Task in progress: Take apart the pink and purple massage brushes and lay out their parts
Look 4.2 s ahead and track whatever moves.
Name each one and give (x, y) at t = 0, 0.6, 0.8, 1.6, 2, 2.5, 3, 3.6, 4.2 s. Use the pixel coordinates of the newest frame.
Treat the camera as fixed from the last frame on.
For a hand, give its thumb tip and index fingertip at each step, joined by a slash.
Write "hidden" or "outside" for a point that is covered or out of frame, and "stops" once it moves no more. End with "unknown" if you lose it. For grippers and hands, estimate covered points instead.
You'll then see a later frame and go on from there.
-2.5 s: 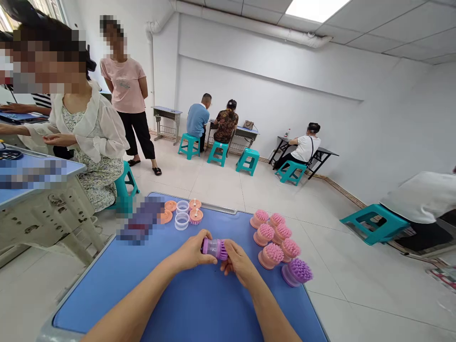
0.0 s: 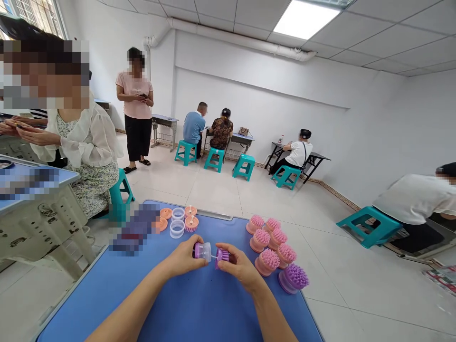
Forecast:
purple bristle brush head: (222, 256) (220, 249) (209, 244) (194, 237) stops
clear plastic brush ring: (207, 252) (206, 251) (217, 277) (209, 250) (212, 260) (221, 257) (220, 257) (220, 257) (218, 262)
purple brush cap: (197, 251) (196, 251) (204, 274) (198, 250) (204, 261) (212, 253) (210, 254) stops
left hand: (206, 262)/(203, 250) (205, 269)/(211, 253) (211, 302)/(221, 280) (207, 266)/(214, 248) (208, 271)/(218, 250) (216, 264)/(218, 250) (213, 266)/(215, 251) (212, 265)/(214, 249) (210, 269)/(212, 253)
right hand: (217, 264)/(215, 247) (215, 254)/(223, 250) (206, 251)/(214, 249) (222, 240)/(217, 243) (214, 259)/(210, 254) (222, 254)/(218, 254) (220, 261)/(216, 248) (219, 269)/(219, 249) (219, 272)/(212, 252)

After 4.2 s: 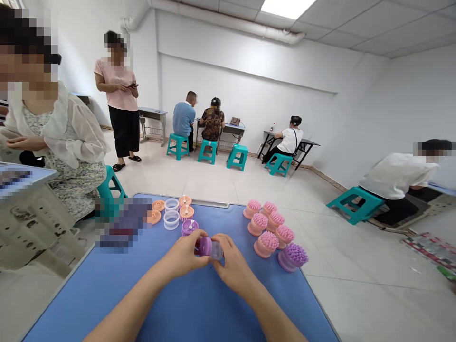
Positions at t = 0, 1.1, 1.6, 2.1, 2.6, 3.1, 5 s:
clear plastic brush ring: (216, 250) (214, 260) (211, 262) (177, 261) (165, 242) stops
purple brush cap: (205, 246) (206, 256) (203, 259) (147, 237) (141, 232) (141, 234) hidden
left hand: (207, 258)/(209, 242) (203, 269)/(209, 250) (200, 271)/(209, 253) (154, 242)/(154, 217) (144, 239)/(146, 220) (149, 238)/(146, 225) (155, 231)/(153, 233)
right hand: (217, 261)/(209, 241) (213, 266)/(204, 247) (211, 265)/(204, 246) (179, 270)/(178, 241) (165, 251)/(168, 231) (166, 248)/(169, 230) (285, 253)/(302, 238)

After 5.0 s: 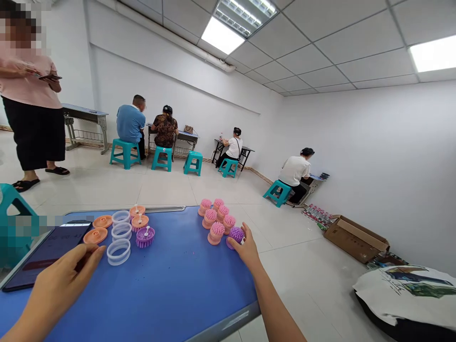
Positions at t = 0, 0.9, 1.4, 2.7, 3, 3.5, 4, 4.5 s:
purple bristle brush head: (237, 235) (158, 254) (152, 265) (155, 273) stops
clear plastic brush ring: (233, 240) (147, 265) (139, 274) (143, 280) stops
purple brush cap: (230, 244) (140, 272) (129, 281) (133, 285) (133, 286) (133, 281) stops
left hand: (101, 249)/(98, 252) (146, 293)/(143, 256) (132, 292)/(143, 263) (138, 296)/(145, 272) (139, 296)/(143, 275) (144, 285)/(139, 272) stops
right hand: (231, 237)/(241, 223) (143, 267)/(154, 248) (140, 272)/(142, 267) (143, 264)/(143, 272) (144, 264)/(143, 274) (147, 260)/(146, 277) stops

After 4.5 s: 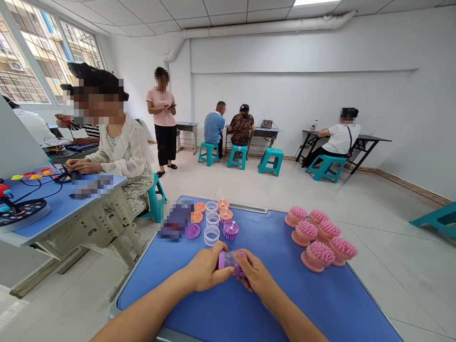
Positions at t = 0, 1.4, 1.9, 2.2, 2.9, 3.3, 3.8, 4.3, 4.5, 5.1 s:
right hand: (236, 249)/(233, 262) (238, 245)/(234, 253) (238, 249)/(234, 256) (232, 266)/(231, 246) (241, 253)/(234, 248) (238, 266)/(235, 247) (238, 281)/(229, 255) (234, 279)/(229, 253) (234, 270)/(229, 253) (235, 282)/(227, 253)

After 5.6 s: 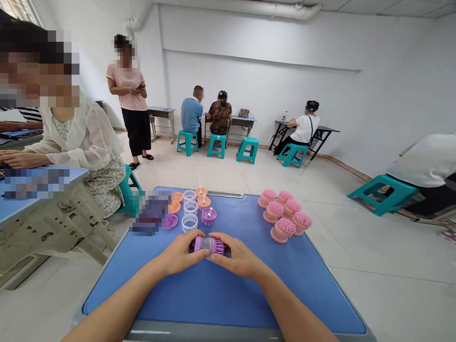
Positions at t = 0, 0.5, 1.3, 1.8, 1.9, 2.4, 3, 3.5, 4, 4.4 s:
purple bristle brush head: (218, 247) (218, 247) (220, 241) (210, 236) stops
clear plastic brush ring: (208, 246) (207, 247) (191, 226) (189, 223) (188, 223) (192, 226) (213, 247) (210, 247) (211, 250) (209, 254)
purple brush cap: (198, 245) (198, 246) (180, 226) (178, 223) (178, 223) (181, 226) (203, 247) (200, 246) (200, 246) (196, 245)
left hand: (209, 250)/(207, 244) (209, 250)/(207, 243) (192, 226)/(189, 222) (189, 220)/(187, 217) (190, 221)/(187, 217) (192, 225)/(190, 221) (209, 264)/(211, 233) (208, 256)/(205, 252) (207, 255)/(199, 255) (203, 248)/(196, 255)
right hand: (211, 260)/(207, 236) (211, 263)/(208, 233) (218, 250)/(212, 234) (208, 245)/(211, 239) (209, 247)/(211, 239) (211, 245)/(213, 237) (215, 243)/(210, 244) (209, 266)/(206, 235) (207, 263)/(205, 240) (211, 264)/(202, 239)

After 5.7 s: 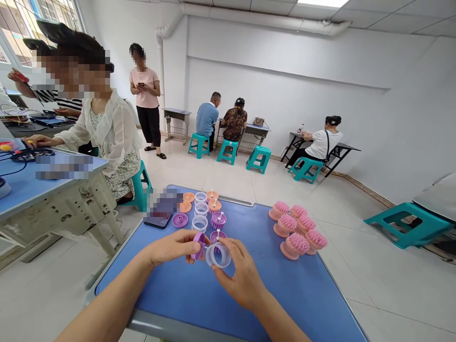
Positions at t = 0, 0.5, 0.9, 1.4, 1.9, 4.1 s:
clear plastic brush ring: (219, 256) (199, 246) (197, 244) stops
purple brush cap: (199, 246) (173, 207) (177, 208) (181, 209) (173, 234) (176, 235)
left hand: (205, 245)/(211, 248) (172, 199)/(182, 199) (178, 205)/(180, 200) (189, 215)/(182, 198) (179, 241)/(175, 223) (157, 224)/(156, 218)
right hand: (219, 264)/(217, 240) (201, 252)/(197, 234) (193, 250)/(193, 233) (229, 228)/(223, 222) (232, 228)/(224, 224) (288, 237)/(296, 228)

